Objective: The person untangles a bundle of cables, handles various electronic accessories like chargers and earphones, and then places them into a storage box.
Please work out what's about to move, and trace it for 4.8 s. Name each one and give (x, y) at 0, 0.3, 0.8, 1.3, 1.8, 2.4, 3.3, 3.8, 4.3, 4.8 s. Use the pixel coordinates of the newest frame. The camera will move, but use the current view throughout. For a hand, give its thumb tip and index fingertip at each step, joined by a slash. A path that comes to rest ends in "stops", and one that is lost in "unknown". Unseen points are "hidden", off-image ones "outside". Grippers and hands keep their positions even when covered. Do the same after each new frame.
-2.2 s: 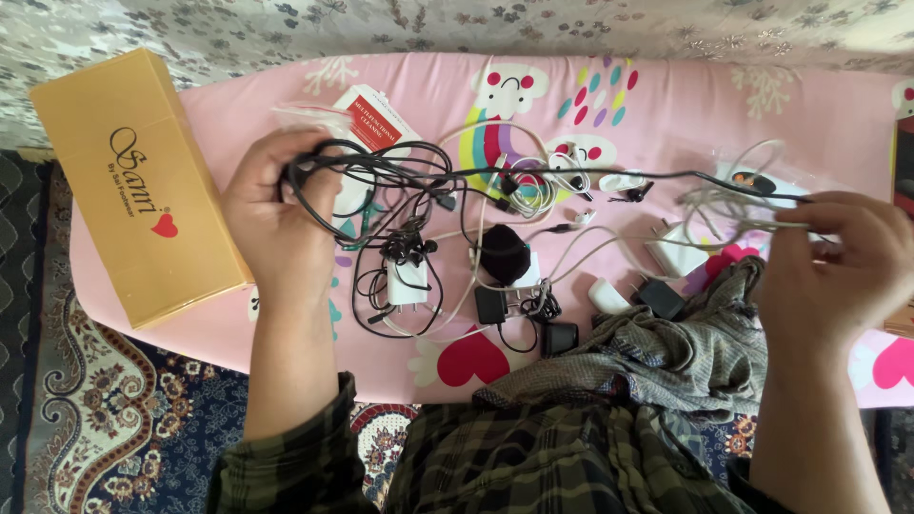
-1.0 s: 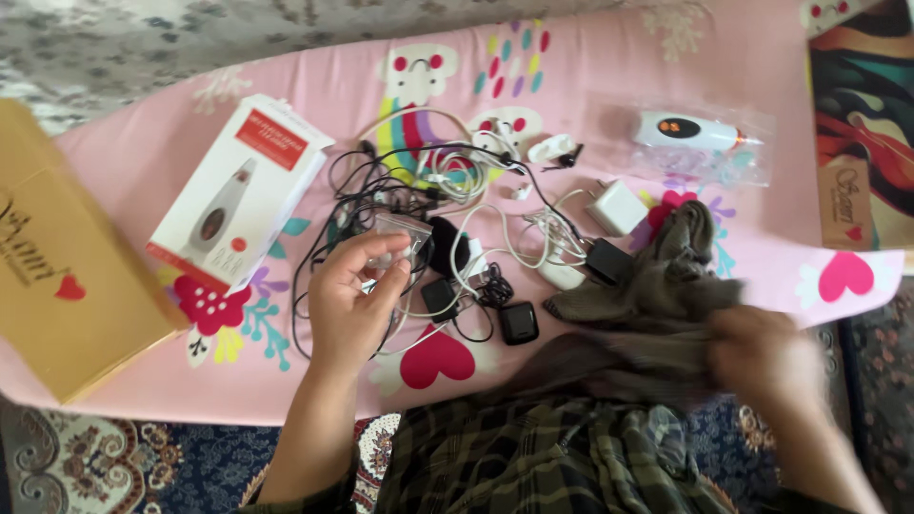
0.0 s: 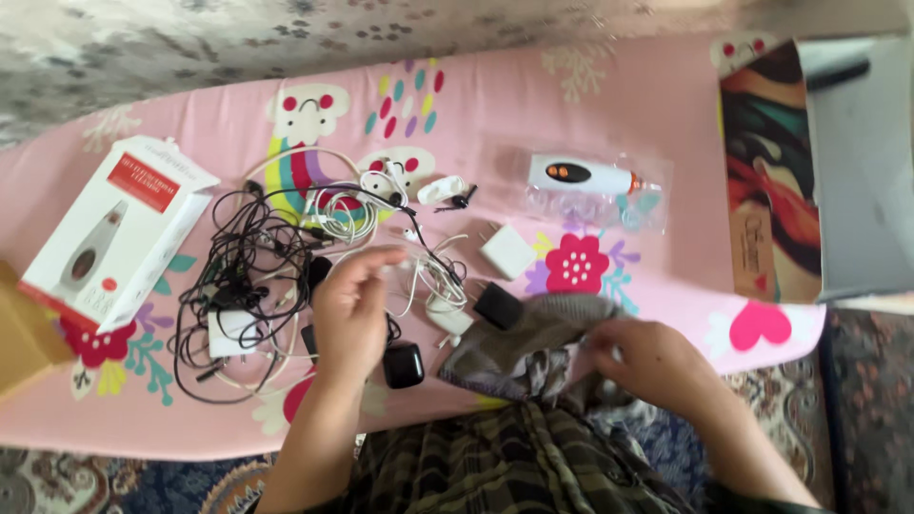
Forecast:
small clear plastic bag: (400, 263) (372, 272) (427, 272) (470, 271) (473, 261) (463, 272) (479, 278) (488, 269) (479, 274) (470, 287)
grey cloth: (543, 350) (494, 376) stops
left hand: (387, 269)/(398, 257) (383, 285)/(355, 269) (406, 263)/(407, 247) (461, 271)/(443, 236) (476, 274)/(445, 230) (482, 278)/(456, 222) (474, 282)/(474, 255) (483, 295)/(476, 245) (486, 294)/(476, 255) (476, 295)/(476, 276)
right hand: (603, 364)/(591, 344) (519, 223)/(521, 217) (479, 190)/(483, 190) (525, 247)/(513, 258) (519, 250)/(514, 243) (492, 281)/(492, 258) (510, 272)/(504, 248) (497, 286)/(500, 253) (506, 276)/(510, 267) (485, 300)/(487, 284)

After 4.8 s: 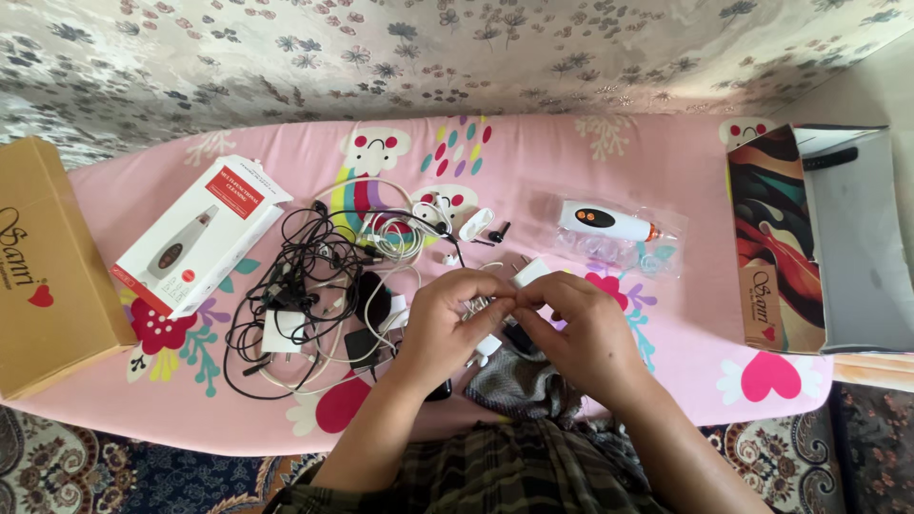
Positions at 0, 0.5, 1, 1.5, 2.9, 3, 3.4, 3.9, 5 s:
small clear plastic bag: (507, 300) (512, 292) (509, 313) (508, 317) (516, 312) (517, 312) (536, 309) (600, 319) (673, 226)
left hand: (513, 307)/(513, 291) (505, 306)/(501, 293) (504, 318)/(503, 309) (511, 318)/(505, 309) (496, 303)/(492, 299) (498, 303)/(494, 298) (525, 316)/(522, 306) (596, 320)/(596, 302) (602, 307)/(589, 289)
right hand: (520, 313)/(522, 299) (523, 312)/(531, 284) (525, 317)/(534, 290) (525, 314)/(538, 293) (544, 299)/(557, 290) (544, 301)/(558, 292) (544, 332)/(544, 304) (617, 333)/(610, 311) (662, 238)/(656, 219)

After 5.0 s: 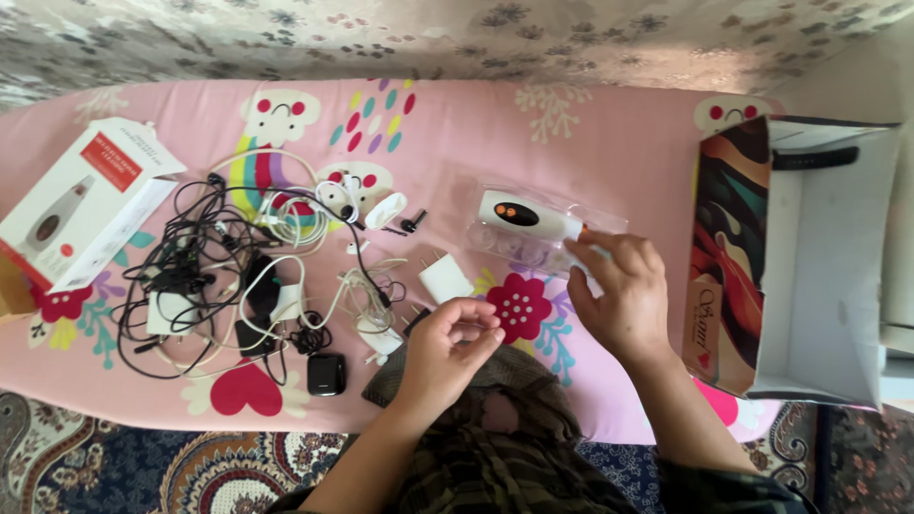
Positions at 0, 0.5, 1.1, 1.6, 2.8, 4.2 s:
small clear plastic bag: (588, 257) (581, 277) (506, 303) stops
short white USB cable: (337, 197) (337, 197) (342, 204) (367, 185) (118, 283) (91, 289)
left hand: (499, 335)/(491, 312) (484, 342)/(480, 323) (274, 320)/(272, 320) (165, 285)/(167, 274) (93, 278)/(135, 294) (62, 277)/(105, 262)
right hand: (577, 268)/(571, 245) (573, 270)/(571, 251) (357, 222)/(353, 211) (374, 200)/(380, 199) (147, 303)/(161, 304) (115, 280)/(129, 265)

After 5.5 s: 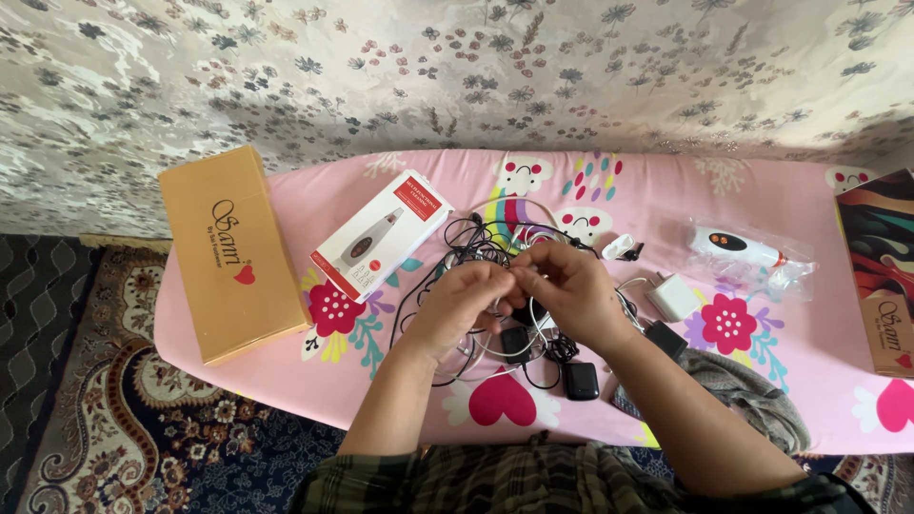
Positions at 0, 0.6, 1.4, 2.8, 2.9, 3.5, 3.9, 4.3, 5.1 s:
short white USB cable: (514, 307) (512, 284) (514, 267) (580, 267) (599, 264) (694, 245) (722, 275) (710, 260) (736, 247)
left hand: (505, 283)/(514, 291) (513, 264)/(506, 253) (513, 254)/(502, 248) (581, 267)/(576, 261) (605, 267)/(602, 257) (688, 245)/(684, 256) (721, 281)/(714, 276) (732, 255)/(725, 238) (728, 236)/(723, 233)
right hand: (521, 272)/(518, 265) (523, 253)/(519, 243) (525, 258)/(521, 233) (594, 269)/(611, 248) (604, 263)/(619, 242) (718, 260)/(725, 237) (748, 263)/(745, 250) (709, 272)/(706, 258) (753, 253)/(763, 230)

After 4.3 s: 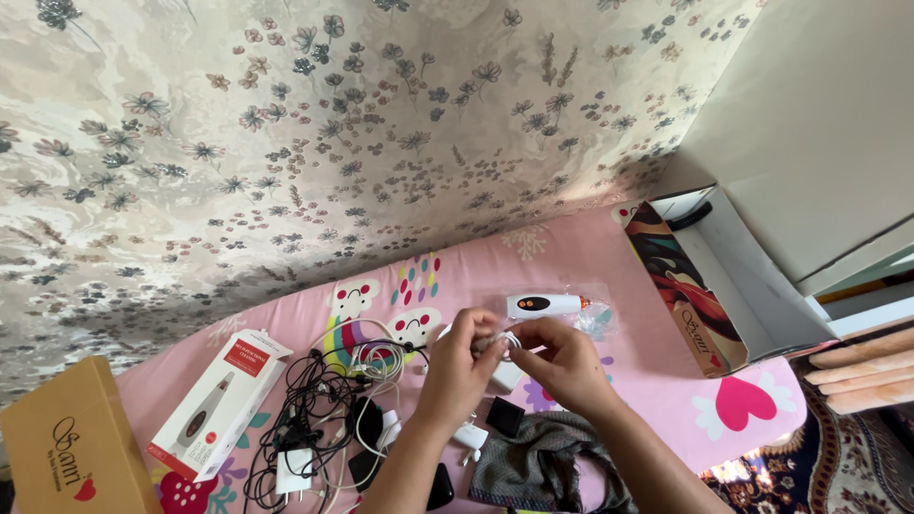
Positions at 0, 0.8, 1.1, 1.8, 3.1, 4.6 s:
short white USB cable: (504, 344) (514, 328) (517, 314) hidden (518, 337) (635, 313)
left hand: (507, 341)/(497, 326) (508, 319)/(511, 313) (513, 309)/(515, 295) (522, 329)/(519, 313) (509, 332)/(513, 322) (593, 363)/(588, 341)
right hand: (517, 351)/(516, 336) (522, 333)/(519, 311) (523, 317)/(526, 304) (527, 321)/(531, 311) (532, 345)/(536, 336) (654, 315)/(657, 309)

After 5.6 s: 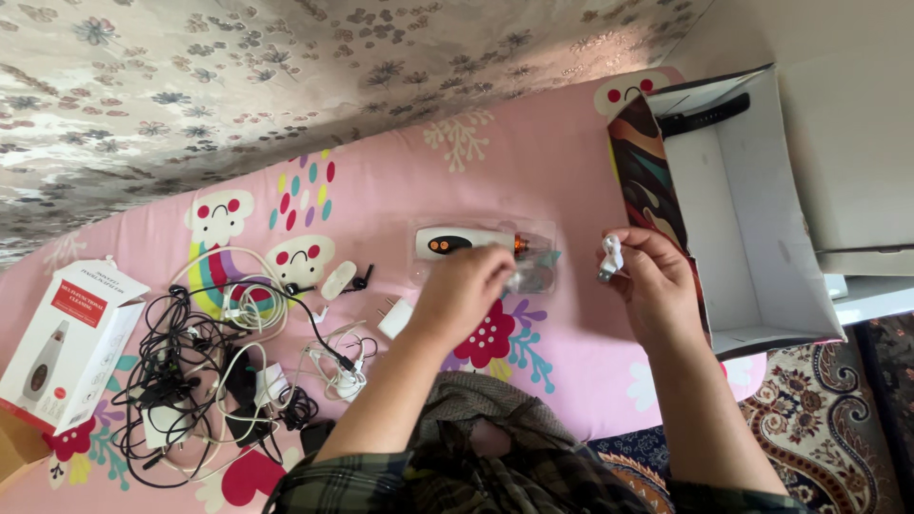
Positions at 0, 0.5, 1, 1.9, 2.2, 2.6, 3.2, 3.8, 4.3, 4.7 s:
short white USB cable: (611, 257) (593, 258) (572, 243) (566, 244) (564, 244) (516, 266) (498, 271) (499, 266) (506, 270) hidden
left hand: (507, 272)/(505, 265) (513, 297)/(513, 289) (511, 304)/(521, 286) (513, 300)/(520, 287) (512, 299)/(517, 287) (493, 314)/(500, 290) (493, 311)/(487, 291) (502, 309)/(495, 286) (496, 317)/(492, 289) (364, 349)/(337, 311)
right hand: (626, 245)/(615, 239) (609, 251)/(602, 242) (587, 238)/(584, 232) (581, 238)/(578, 232) (576, 241)/(576, 232) (527, 262)/(534, 248) (507, 285)/(505, 259) (511, 280)/(511, 254) (514, 286)/(517, 253) (430, 338)/(420, 307)

